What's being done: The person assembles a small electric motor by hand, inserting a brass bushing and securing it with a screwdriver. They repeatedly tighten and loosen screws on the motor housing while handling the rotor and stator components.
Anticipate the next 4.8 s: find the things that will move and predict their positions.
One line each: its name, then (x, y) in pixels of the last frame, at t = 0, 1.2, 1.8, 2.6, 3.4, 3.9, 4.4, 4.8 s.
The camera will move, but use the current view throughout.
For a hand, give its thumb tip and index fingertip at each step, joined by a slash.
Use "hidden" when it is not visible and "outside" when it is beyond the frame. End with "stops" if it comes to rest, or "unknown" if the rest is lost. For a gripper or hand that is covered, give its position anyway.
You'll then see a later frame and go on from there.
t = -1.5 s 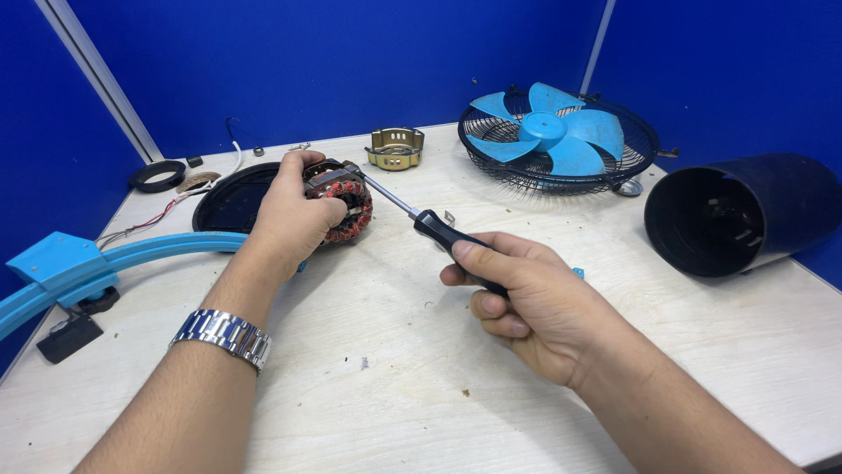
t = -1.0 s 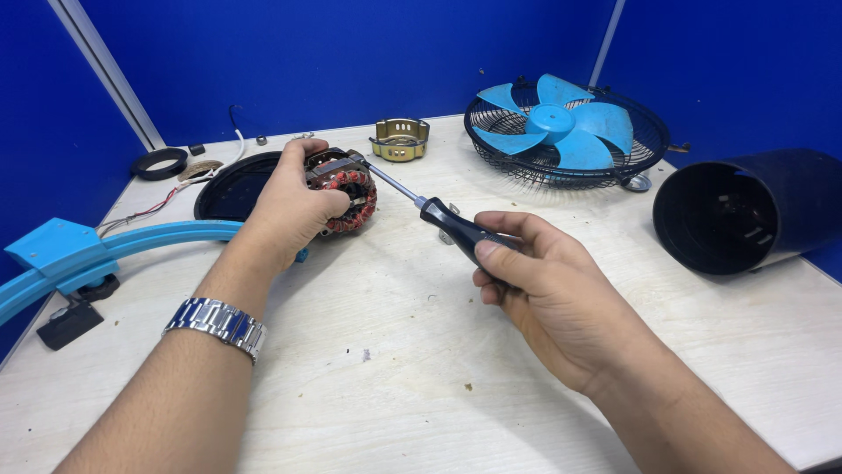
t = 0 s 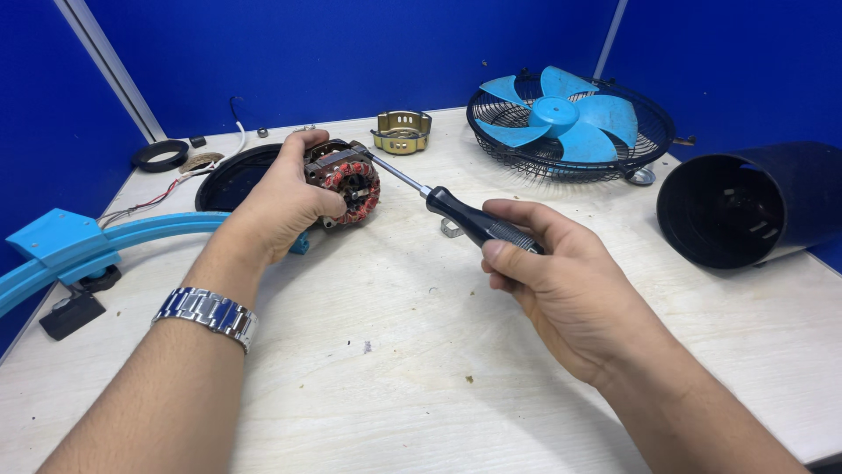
electric motor with red windings: (343, 183) (342, 183) (343, 183) (342, 183) (345, 180) (354, 186) (360, 181) (361, 182)
black-handled screwdriver: (455, 211) (455, 192) (452, 200) (449, 197) (466, 228) (406, 263) stops
long metal bolt: (366, 153) (363, 153) (364, 150) (359, 151) hidden hidden (380, 165) (378, 168)
left hand: (342, 213)/(326, 137) (339, 211)/(323, 138) (339, 211)/(322, 138) (339, 210)/(320, 136) (365, 186)/(356, 136) (371, 204)/(350, 134) (376, 210)/(358, 136) (376, 215)/(360, 141)
right hand: (486, 251)/(482, 217) (477, 238)/(483, 191) (483, 233)/(490, 214) (498, 219)/(497, 197) (496, 280)/(474, 273) (403, 182)/(406, 186) (383, 164)/(390, 176) (383, 169)/(382, 161)

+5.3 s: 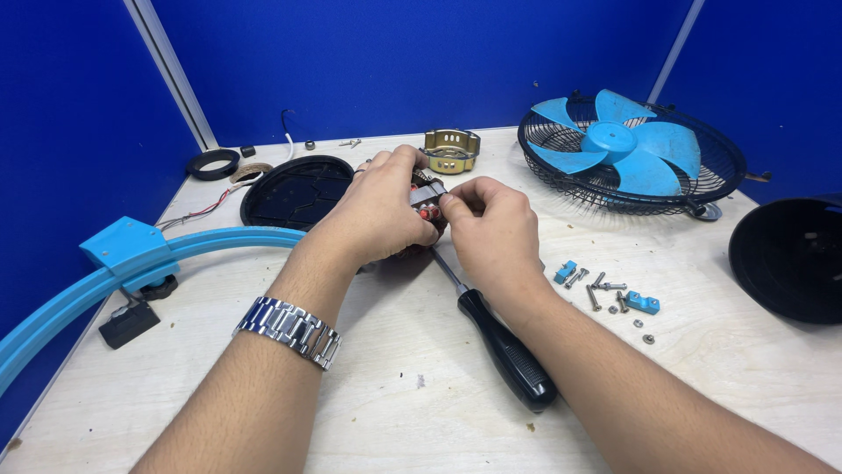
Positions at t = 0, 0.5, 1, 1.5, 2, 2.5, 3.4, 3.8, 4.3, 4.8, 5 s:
electric motor with red windings: (420, 211) (421, 210) (421, 214) (422, 221) (420, 221) (408, 221) stops
left hand: (432, 243)/(420, 167) (433, 243)/(422, 166) (427, 252)/(430, 170) (400, 247)/(444, 179) (399, 245)/(444, 183) (421, 255)/(434, 190) (415, 258)/(433, 202) (412, 263)/(439, 202) (411, 256)/(435, 198) stops
right hand: (449, 200)/(449, 205) (467, 210)/(442, 202) (479, 218)/(455, 213) (457, 210)/(445, 211) (459, 219)/(441, 217) (436, 230)/(422, 228) (436, 224)/(410, 214) (469, 246)/(414, 226) (459, 238)/(434, 245) (467, 241)/(417, 227) (471, 241)/(418, 218)

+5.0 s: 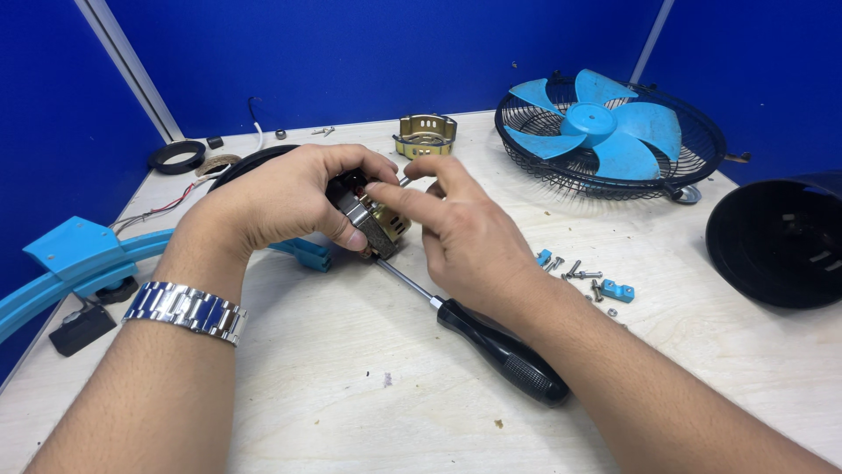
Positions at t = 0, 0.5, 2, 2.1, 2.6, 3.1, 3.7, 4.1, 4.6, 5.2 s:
electric motor with red windings: (372, 216) (374, 215) (372, 214) (371, 215) (370, 210) (372, 201) (372, 201) (377, 203) (392, 205) (410, 208)
left hand: (373, 249)/(396, 185) (373, 245)/(394, 182) (373, 247)/(398, 179) (374, 246)/(397, 180) (380, 243)/(400, 178) (404, 240)/(409, 168) (390, 250)/(406, 166) (376, 258)/(374, 151) (395, 241)/(384, 168) (397, 245)/(397, 183)
right hand: (440, 228)/(382, 206) (437, 218)/(391, 189) (430, 217)/(407, 215) (428, 217)/(410, 216) (418, 231)/(398, 239) (400, 217)/(396, 192) (371, 243)/(368, 220) (402, 220)/(410, 212) (436, 226)/(442, 184) (433, 239)/(444, 167)

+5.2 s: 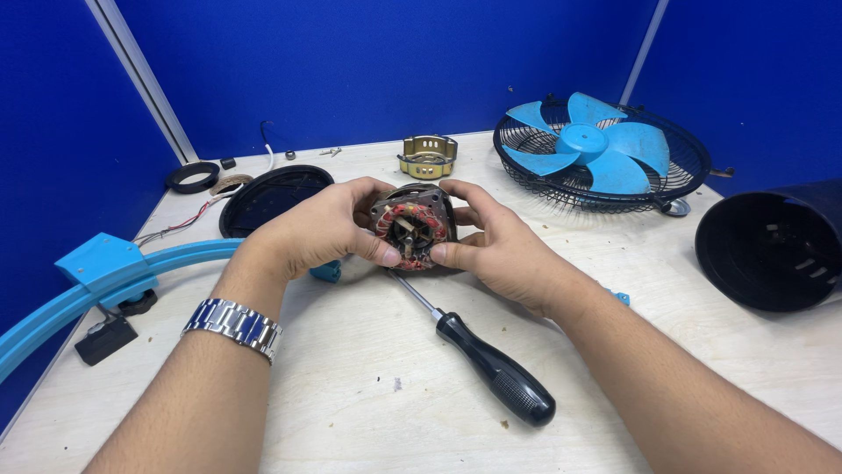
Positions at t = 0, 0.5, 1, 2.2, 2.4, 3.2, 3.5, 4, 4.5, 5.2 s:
electric motor with red windings: (412, 226) (414, 219) (428, 221) (381, 229) (388, 237) (393, 245) (393, 246) (391, 250) (379, 260) (386, 244)
black-handled screwdriver: (460, 336) (460, 336) (460, 336) (514, 311) (534, 278) (530, 256) (532, 247) (530, 253) (518, 264) (526, 251)
left hand: (400, 261)/(399, 203) (398, 229)/(394, 174) (417, 235)/(412, 169) (369, 266)/(413, 196) (393, 284)/(425, 213) (399, 280)/(425, 236) (396, 281)/(426, 238) (383, 286)/(423, 242) (430, 250)/(422, 252) (407, 267)/(418, 210)
right hand: (434, 255)/(443, 187) (442, 244)/(446, 198) (464, 233)/(424, 227) (511, 327)/(522, 320) (520, 295)/(529, 283) (526, 283)/(527, 262) (523, 271)/(530, 244) (520, 275)/(513, 238) (505, 294)/(507, 245) (554, 286)/(545, 249)

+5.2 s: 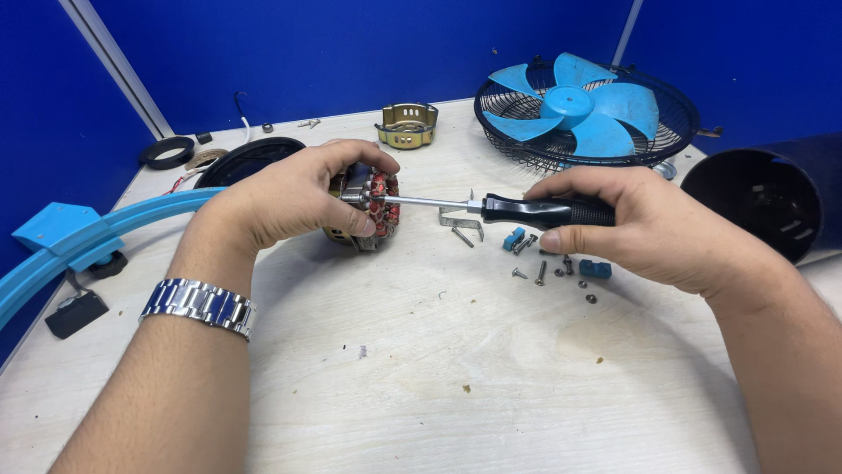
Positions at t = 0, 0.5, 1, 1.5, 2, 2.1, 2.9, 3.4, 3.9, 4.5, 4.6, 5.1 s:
black-handled screwdriver: (504, 209) (496, 212) (496, 210) (494, 206) (488, 217) (491, 206) (484, 225) (484, 206) (482, 231) (482, 206) (482, 205) (478, 199)
curved blue plastic fan frame: (72, 240) (72, 240) (72, 240) (72, 240) (72, 240) (84, 229) (90, 220) (85, 220) (81, 217) (86, 221) (83, 222) (77, 221)
left hand: (384, 230)/(395, 172) (386, 226)/(395, 171) (386, 226)/(395, 170) (383, 228)/(399, 172) (382, 226)/(398, 171) (379, 225)/(395, 173) (387, 210)/(379, 202) (393, 218)/(382, 203) (388, 207)/(373, 200) (390, 213)/(384, 199) (388, 215)/(379, 199) (375, 228)/(380, 196)
right hand: (533, 244)/(526, 208) (524, 250)/(524, 215) (525, 247)/(528, 216) (523, 241)/(523, 204) (523, 246)/(526, 220) (543, 240)/(534, 214) (553, 214)/(542, 198) (570, 201)/(584, 162) (582, 208)/(538, 240) (570, 198)/(560, 196) (568, 199)/(560, 196) (573, 210)/(591, 185)

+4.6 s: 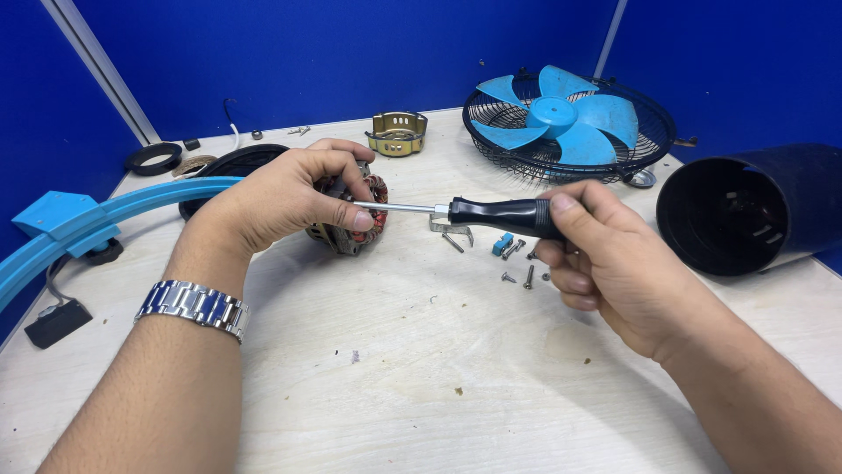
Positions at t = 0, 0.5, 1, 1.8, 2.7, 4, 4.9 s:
black-handled screwdriver: (472, 212) (469, 206) (463, 237) (458, 212) (454, 201) (453, 193) (525, 195)
curved blue plastic fan frame: (70, 225) (65, 224) (66, 224) (65, 223) (66, 219) (70, 216) (86, 216)
left hand: (379, 221)/(371, 206) (366, 234)/(372, 202) (379, 217)/(372, 216) (381, 213)/(379, 210) (382, 212)/(382, 212) (378, 204)/(364, 203) (324, 208)/(319, 180)
right hand: (556, 207)/(548, 204) (561, 218)/(578, 193) (586, 180)/(540, 207) (541, 176)/(515, 226) (572, 175)/(580, 149) (544, 170)/(528, 165) (571, 223)/(596, 209)

